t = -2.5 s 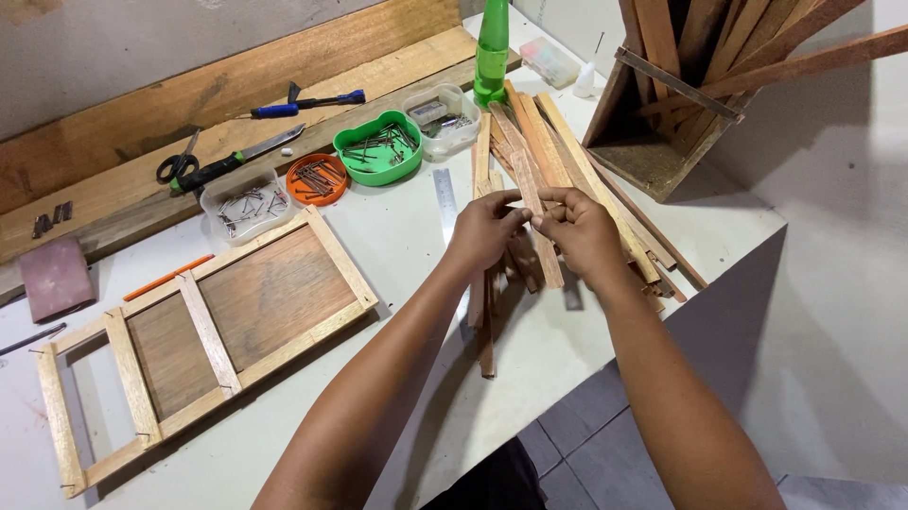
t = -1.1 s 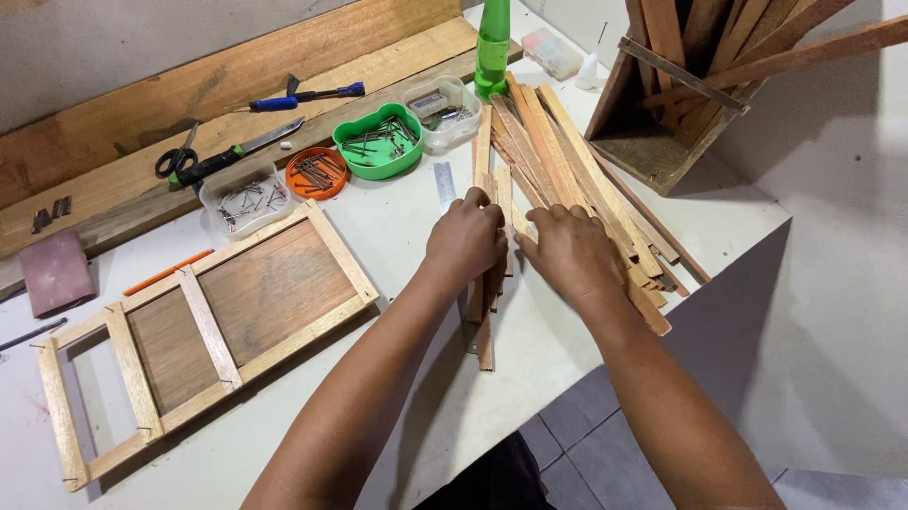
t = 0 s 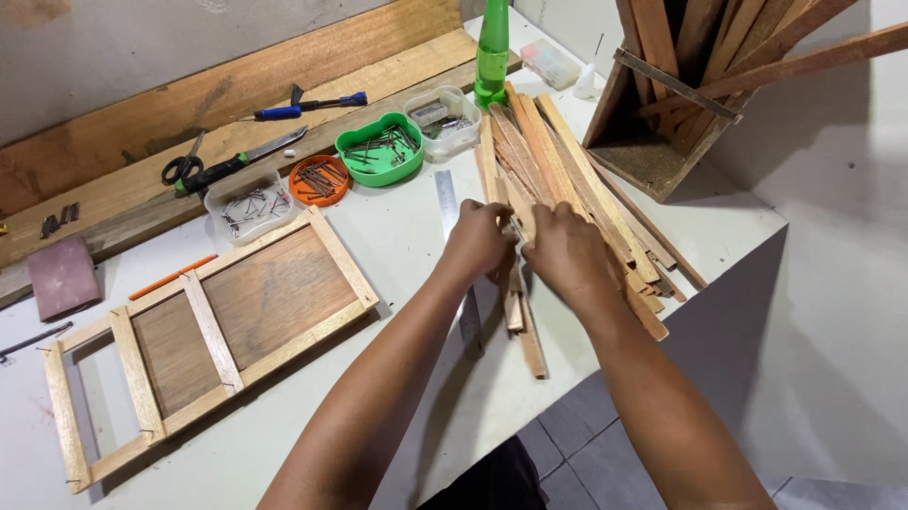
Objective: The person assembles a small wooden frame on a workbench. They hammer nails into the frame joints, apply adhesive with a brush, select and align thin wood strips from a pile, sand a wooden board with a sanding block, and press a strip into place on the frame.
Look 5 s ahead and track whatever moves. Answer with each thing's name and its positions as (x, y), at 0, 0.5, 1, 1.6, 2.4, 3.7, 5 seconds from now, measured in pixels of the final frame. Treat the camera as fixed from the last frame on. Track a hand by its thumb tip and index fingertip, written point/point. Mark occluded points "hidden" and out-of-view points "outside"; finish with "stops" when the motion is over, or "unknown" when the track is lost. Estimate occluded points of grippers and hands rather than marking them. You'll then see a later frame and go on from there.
short thin wood strip: (522, 220) (549, 178) (538, 197) (541, 194) (406, 215) outside outside
bunch of long wood strips: (511, 255) (532, 250) (532, 250) (532, 250) (532, 250) hidden hidden
left hand: (514, 237)/(507, 211) (548, 199)/(546, 190) (536, 208)/(527, 198) (535, 204)/(531, 195) (400, 236)/(410, 214) outside outside
right hand: (530, 249)/(544, 220) (555, 224)/(552, 209) (566, 231)/(582, 201) (540, 231)/(544, 204) (418, 255)/(421, 224) outside outside

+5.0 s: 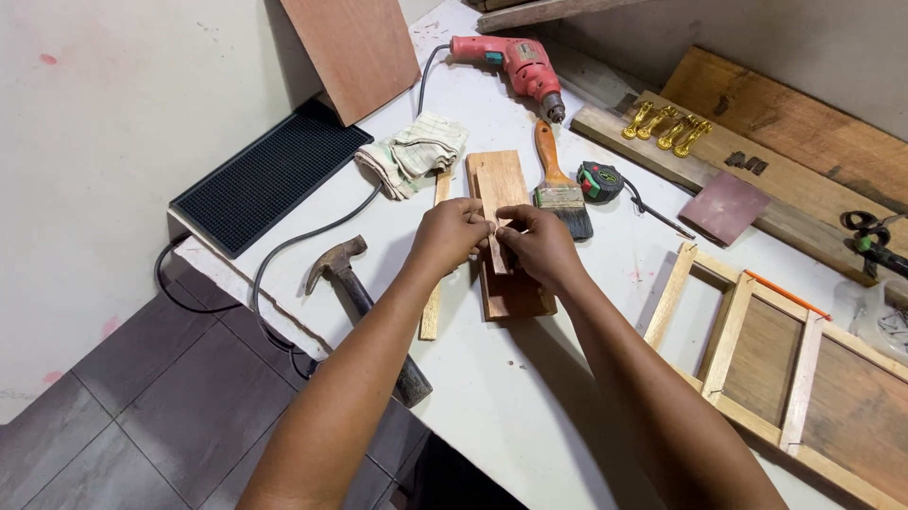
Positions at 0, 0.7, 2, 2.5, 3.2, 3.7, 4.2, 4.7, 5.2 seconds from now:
short thin wood strip: (492, 222) (485, 226) (489, 230) (488, 231) (496, 251) (494, 255) (494, 255) (505, 254) (506, 246)
small folded maroon sandpaper: (411, 279) (411, 279) (411, 279) (411, 279) (411, 279) (432, 270) (496, 254) (501, 269) (500, 238)
left hand: (490, 227)/(478, 203) (484, 232)/(475, 207) (486, 237)/(478, 204) (490, 235)/(476, 202) (498, 256)/(479, 245) (426, 274)/(419, 255) (484, 255)/(484, 244) (493, 289)/(496, 246) (497, 290)/(485, 213)
right hand: (499, 230)/(500, 215) (491, 234)/(497, 215) (494, 241)/(497, 223) (498, 238)/(498, 215) (513, 278)/(515, 255) (445, 277)/(443, 250) (520, 258)/(505, 248) (518, 287)/(498, 263) (517, 256)/(495, 232)

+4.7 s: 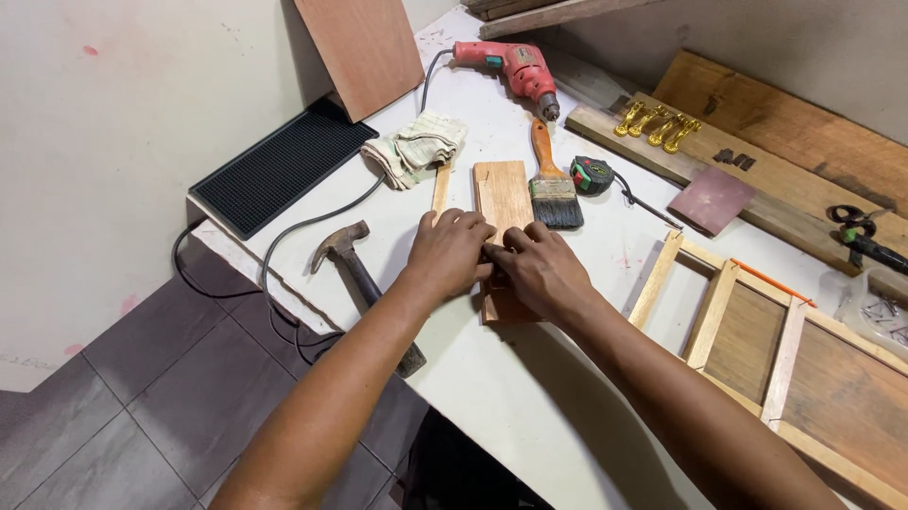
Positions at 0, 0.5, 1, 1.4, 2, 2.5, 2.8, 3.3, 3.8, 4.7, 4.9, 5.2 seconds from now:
small folded maroon sandpaper: (491, 251) (493, 215) (490, 235) (489, 200) (483, 206) (492, 190) (482, 176) (487, 233) (481, 187) (487, 221) (487, 237) (480, 185)
left hand: (485, 272)/(489, 231) (489, 274)/(479, 200) (496, 278)/(485, 206) (503, 281)/(479, 200) (501, 269)/(474, 205) (502, 273)/(473, 198) (505, 273)/(472, 197) (494, 269)/(469, 198) (494, 268)/(467, 195) (491, 269)/(466, 196) (494, 269)/(467, 198) (502, 270)/(468, 198)
right hand: (508, 269)/(490, 247) (508, 240)/(487, 218) (519, 269)/(499, 241) (509, 225)/(494, 201) (507, 234)/(489, 206) (504, 220)/(490, 193) (505, 204)/(488, 182) (512, 268)/(501, 240) (509, 219)/(491, 195) (507, 252)/(497, 228) (516, 266)/(499, 240) (513, 217)/(494, 191)

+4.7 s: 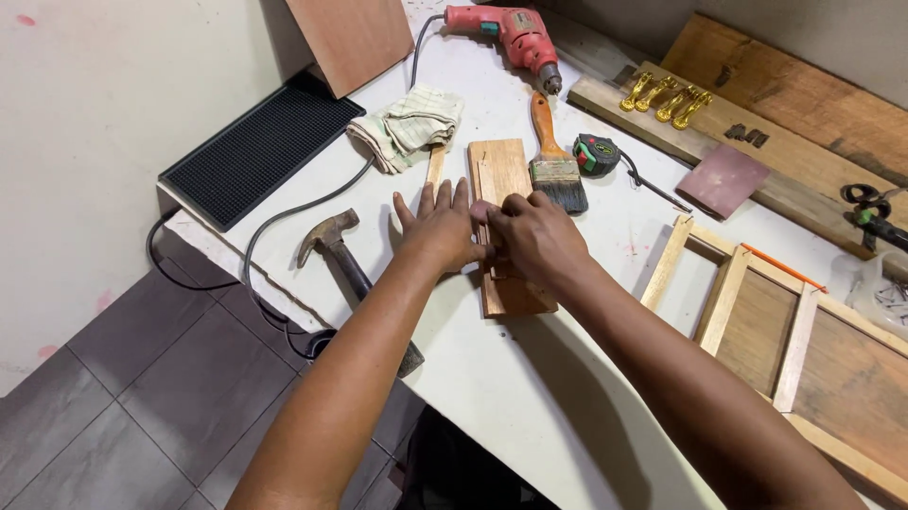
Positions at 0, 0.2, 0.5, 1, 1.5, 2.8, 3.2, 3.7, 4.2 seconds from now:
small folded maroon sandpaper: (482, 211) (485, 230) (477, 174) (487, 228) (475, 167) (488, 213) (482, 251) (487, 210) (481, 257)
left hand: (486, 257)/(460, 180) (490, 257)/(460, 182) (497, 258)/(462, 182) (490, 257)/(459, 179) (499, 258)/(463, 181) (488, 251)/(481, 178) (474, 214)/(484, 192) (475, 214)/(489, 193) (461, 212)/(486, 194)
right hand: (503, 240)/(493, 215) (512, 254)/(494, 227) (509, 202)/(489, 174) (525, 264)/(496, 229) (506, 196)/(483, 167) (509, 237)/(485, 213) (518, 273)/(488, 250) (508, 228)/(489, 210) (525, 281)/(489, 252)

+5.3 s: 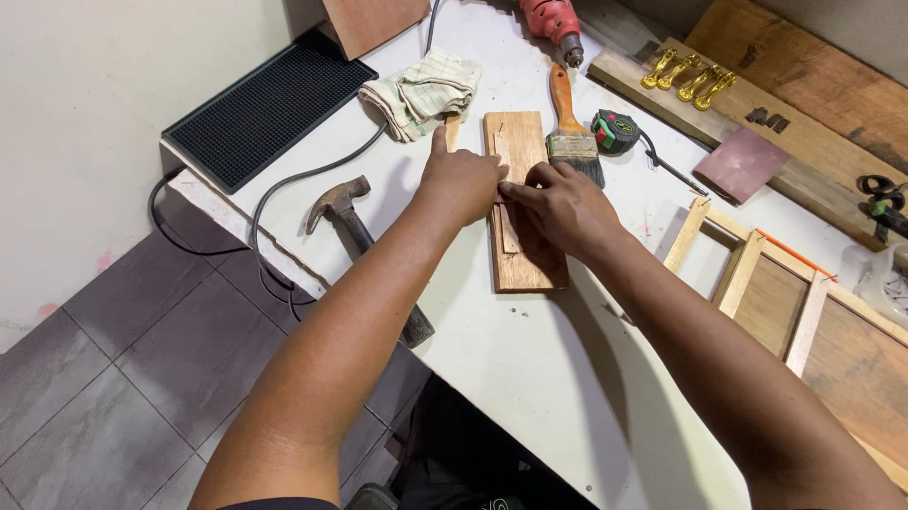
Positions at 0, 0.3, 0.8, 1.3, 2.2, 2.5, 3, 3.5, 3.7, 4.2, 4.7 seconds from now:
small folded maroon sandpaper: (504, 191) (499, 239) (504, 186) (500, 226) (497, 207) (499, 211) (505, 184) (509, 239) (545, 207) hidden hidden
left hand: (491, 191)/(502, 173) (472, 182)/(503, 169) (480, 183)/(499, 172) (479, 184)/(497, 177) (491, 208)/(498, 173) (486, 209)/(498, 171) (475, 183)/(504, 168) (472, 202)/(503, 169) (482, 187)/(498, 160) (508, 215)/(484, 201) (496, 204)/(486, 182)
right hand: (524, 204)/(501, 187) (536, 256)/(508, 235) (526, 199)/(503, 181) (535, 244)/(509, 222) (527, 220)/(500, 199) (519, 223)/(498, 204) (527, 196)/(504, 181) (543, 251)/(521, 235) (558, 243)/(552, 208) (516, 240)/(517, 214) (509, 233)/(504, 203)

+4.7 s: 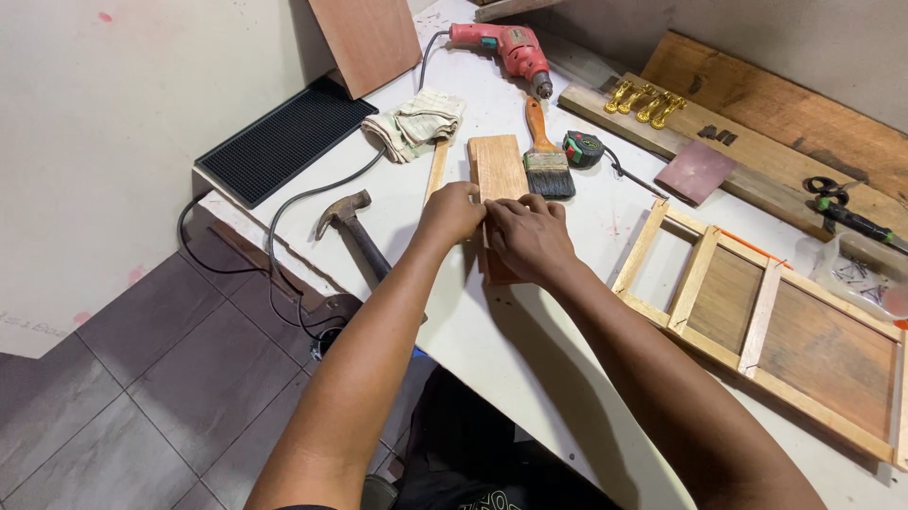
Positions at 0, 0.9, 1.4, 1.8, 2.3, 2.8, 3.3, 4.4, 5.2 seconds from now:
small folded maroon sandpaper: hidden (509, 213) (507, 205) (489, 214) (483, 175) (486, 202) (480, 174) (485, 160) (487, 198)
left hand: (484, 208)/(474, 191) (490, 215)/(474, 188) (492, 215)/(480, 195) (493, 237)/(480, 179) (502, 238)/(467, 176) (490, 233)/(468, 182) (498, 240)/(465, 182) (504, 235)/(468, 176) (492, 229)/(469, 178)
right hand: (494, 227)/(489, 203) (508, 214)/(508, 194) (506, 215)/(508, 202) (508, 228)/(493, 210) (502, 189)/(485, 170) (501, 219)/(489, 203) (504, 188)/(486, 172) (509, 170)/(489, 161) (506, 215)/(491, 197)

